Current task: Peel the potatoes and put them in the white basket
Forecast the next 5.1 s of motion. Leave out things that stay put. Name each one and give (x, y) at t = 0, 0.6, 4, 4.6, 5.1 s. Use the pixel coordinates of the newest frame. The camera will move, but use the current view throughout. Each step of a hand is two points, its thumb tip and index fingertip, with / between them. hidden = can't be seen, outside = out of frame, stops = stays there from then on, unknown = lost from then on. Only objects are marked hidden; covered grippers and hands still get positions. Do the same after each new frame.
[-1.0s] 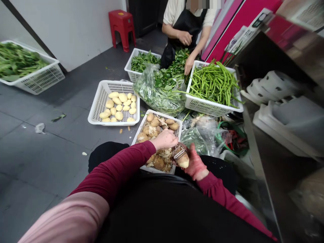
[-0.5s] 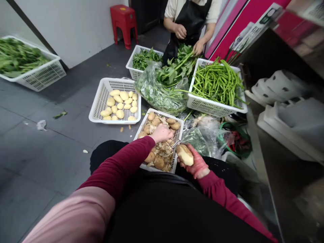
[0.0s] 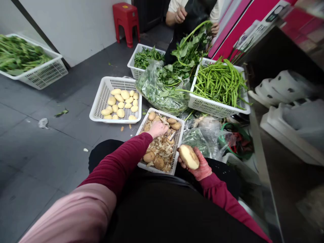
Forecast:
metal vegetable peeler: (171, 134) (176, 138) (172, 135) (177, 143) (176, 140)
left hand: (169, 126)/(165, 130) (173, 128)/(169, 132) (171, 127)/(165, 132) (174, 131)/(169, 136) (171, 127)/(167, 134)
right hand: (194, 147)/(184, 146) (189, 145)/(183, 146) (187, 142)/(181, 145) (186, 141)/(179, 146) (192, 140)/(181, 144)

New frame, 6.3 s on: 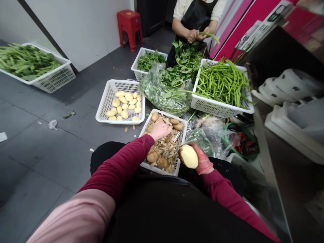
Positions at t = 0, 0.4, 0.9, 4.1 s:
metal vegetable peeler: (177, 141) (185, 155) (173, 134) (173, 136)

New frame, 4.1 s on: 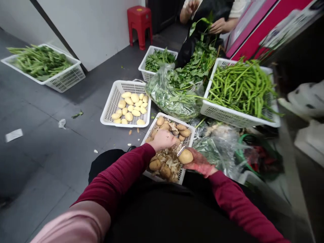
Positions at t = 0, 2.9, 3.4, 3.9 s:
metal vegetable peeler: (179, 148) (192, 145) (199, 146) (206, 146)
large oval potato: hidden (197, 145) (201, 145) (207, 145)
left hand: (174, 137)/(170, 141) (189, 158)/(188, 147) (199, 153)/(198, 144) (205, 159)/(205, 147)

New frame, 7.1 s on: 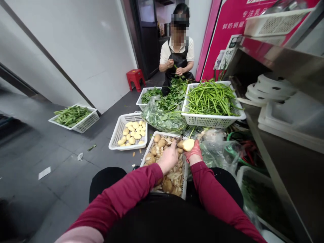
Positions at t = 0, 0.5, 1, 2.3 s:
large oval potato: hidden (190, 143) hidden (184, 148)

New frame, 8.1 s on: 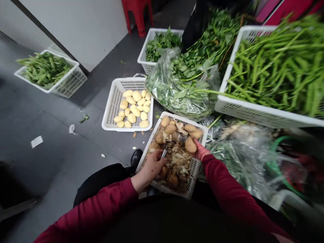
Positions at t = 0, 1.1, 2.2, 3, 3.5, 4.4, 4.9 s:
metal vegetable peeler: (165, 151) (195, 204) (200, 206) (187, 163) (191, 167) (198, 174) (191, 177)
round brown potato: (190, 145) (201, 207) (206, 212) (217, 207) (219, 213) (219, 218) (223, 238)
left hand: (168, 158)/(166, 154) (202, 234)/(197, 183) (181, 187)/(183, 183) (186, 161)/(186, 159) unknown
right hand: (195, 137)/(190, 139) (211, 209)/(201, 182) (202, 222)/(207, 198) (210, 208)/(223, 190) (208, 224)/(220, 198) (207, 231)/(215, 200) (208, 228)/(234, 226)

